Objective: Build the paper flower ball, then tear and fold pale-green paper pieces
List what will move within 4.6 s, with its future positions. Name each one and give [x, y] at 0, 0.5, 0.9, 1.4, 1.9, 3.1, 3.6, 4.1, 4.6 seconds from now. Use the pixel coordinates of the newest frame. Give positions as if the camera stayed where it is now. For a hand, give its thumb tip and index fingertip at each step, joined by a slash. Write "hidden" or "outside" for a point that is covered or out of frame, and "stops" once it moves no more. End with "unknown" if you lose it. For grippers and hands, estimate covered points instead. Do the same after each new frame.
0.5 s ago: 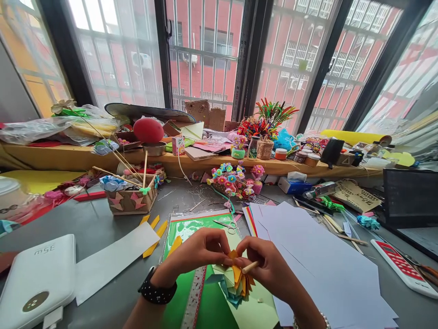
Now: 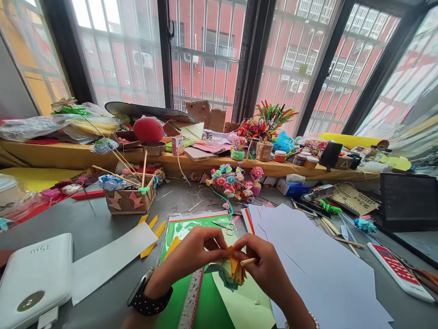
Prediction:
multicolored paper flower ball: [232, 270] [233, 260] [235, 258] [236, 258] [234, 259] [233, 251] [231, 247] stops
thin wooden stick: [250, 261] [253, 256] [255, 255] [257, 255] [255, 256] [261, 256] [268, 257] [264, 257] [268, 256]
left hand: [230, 254]/[226, 256] [227, 245]/[229, 250] [231, 244]/[231, 246] [231, 239]/[230, 243] [231, 244]/[229, 244] [241, 255]/[237, 244] [240, 250]/[239, 239] [241, 250]/[239, 242] [238, 256]/[239, 239]
right hand: [236, 254]/[234, 255] [241, 247]/[235, 248] [242, 248]/[234, 248] [245, 247]/[235, 243] [241, 248]/[233, 248] [244, 246]/[239, 245] [246, 242]/[239, 238] [246, 243]/[239, 242] [245, 243]/[241, 245]

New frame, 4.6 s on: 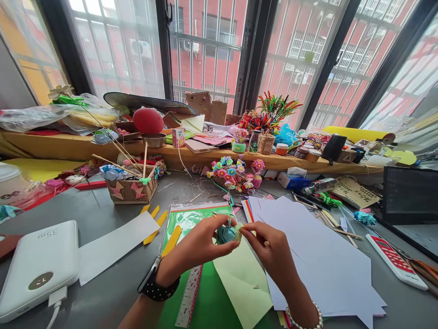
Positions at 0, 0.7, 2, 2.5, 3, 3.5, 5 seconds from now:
multicolored paper flower ball: [228, 235] [229, 233] [235, 233] [235, 231] [235, 238] [236, 231] [230, 234]
thin wooden stick: [267, 244] [261, 249] [269, 245] [260, 250] [269, 242] [263, 251] [276, 248]
left hand: [237, 244]/[238, 228] [240, 240]/[238, 225] [242, 232]/[238, 220] [238, 230]/[238, 223] [241, 228]/[241, 230] [245, 232]/[242, 219] [232, 235]/[239, 228]
right hand: [245, 232]/[240, 234] [247, 230]/[240, 230] [250, 229]/[242, 224] [249, 231]/[239, 224] [248, 228]/[242, 224] [253, 231]/[247, 223] [242, 244]/[249, 245]

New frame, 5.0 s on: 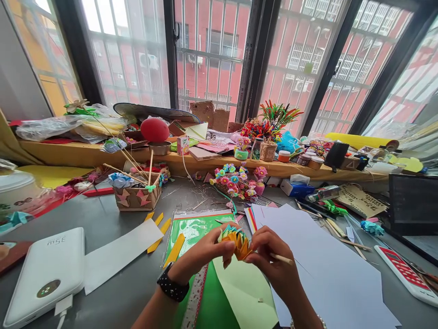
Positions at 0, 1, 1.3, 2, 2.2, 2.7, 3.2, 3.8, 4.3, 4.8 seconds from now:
multicolored paper flower ball: [235, 243] [236, 234] [236, 234] [236, 243] [236, 242] [237, 240] [224, 229] [233, 233] [234, 232] [236, 232]
thin wooden stick: [281, 259] [275, 252] [273, 252] [277, 259] [275, 264] [274, 268] [256, 236] [266, 255] [273, 251] [282, 250]
left hand: [238, 244]/[243, 238] [249, 237]/[247, 234] [249, 237]/[248, 233] [235, 249]/[248, 229] [244, 251]/[249, 232] [246, 249]/[248, 235] [229, 226]/[232, 224] [237, 230]/[243, 221] [231, 223]/[233, 212] [239, 244]/[241, 246]
right hand: [246, 253]/[253, 255] [246, 243]/[253, 250] [247, 242]/[253, 249] [246, 250]/[252, 254] [246, 250]/[251, 256] [247, 249]/[250, 256] [263, 240]/[251, 240] [240, 251]/[244, 251] [245, 242]/[244, 244] [244, 244]/[243, 247]

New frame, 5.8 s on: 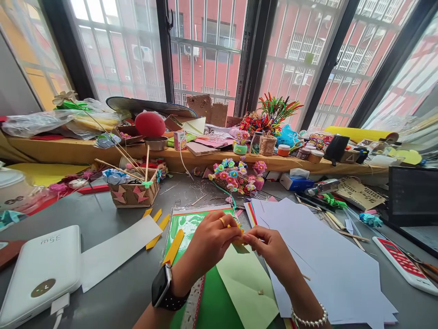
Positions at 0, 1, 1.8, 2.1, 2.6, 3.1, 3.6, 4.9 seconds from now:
multicolored paper flower ball: [237, 236] [235, 226] [236, 223] [234, 224] [237, 224] [236, 225] [237, 225] [235, 229]
thin wooden stick: [277, 258] [271, 243] [271, 243] [271, 242] [270, 244] [270, 242] [270, 242] [265, 253]
left hand: [238, 232]/[242, 238] [232, 213]/[246, 227] [230, 210]/[244, 219] [226, 211]/[242, 217] [230, 213]/[242, 220] [230, 213]/[245, 219] [228, 213]/[245, 219] [228, 217]/[241, 216]

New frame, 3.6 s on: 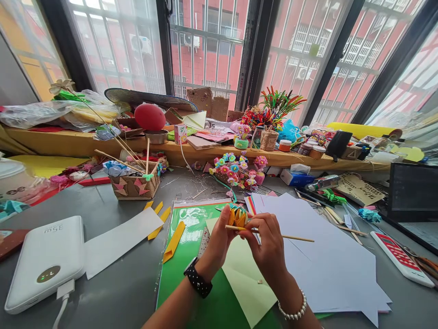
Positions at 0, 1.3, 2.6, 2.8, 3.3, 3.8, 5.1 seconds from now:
multicolored paper flower ball: [237, 218] [235, 221] [228, 214] [226, 213] [227, 205] [231, 209] [234, 210]
thin wooden stick: [270, 234] [265, 244] [267, 235] [269, 235] [266, 237] [271, 235] [274, 239]
left hand: [229, 206]/[245, 212] [229, 209]/[241, 209] [220, 199]/[232, 196] [215, 198]/[233, 198] [236, 218]/[227, 195] [242, 226]/[233, 193] [239, 222]/[234, 199]
right hand: [243, 229]/[246, 232] [250, 231]/[244, 234] [248, 225]/[243, 223] [249, 225]/[244, 226] [242, 229]/[240, 224] [250, 223]/[247, 221] [253, 226]/[249, 221]

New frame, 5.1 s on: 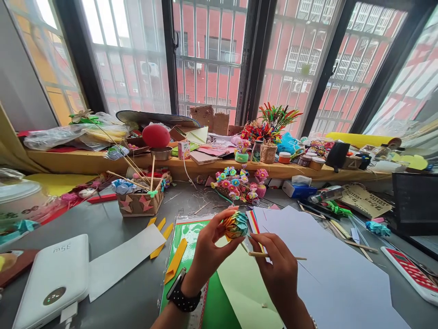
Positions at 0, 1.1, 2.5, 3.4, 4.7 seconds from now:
multicolored paper flower ball: [235, 226] [234, 227] [245, 231] [243, 235] [242, 244]
thin wooden stick: [276, 256] [271, 252] [265, 261] [262, 255] [257, 249]
left hand: [240, 239]/[235, 214] [241, 245]/[238, 214] [243, 238]/[246, 234] stops

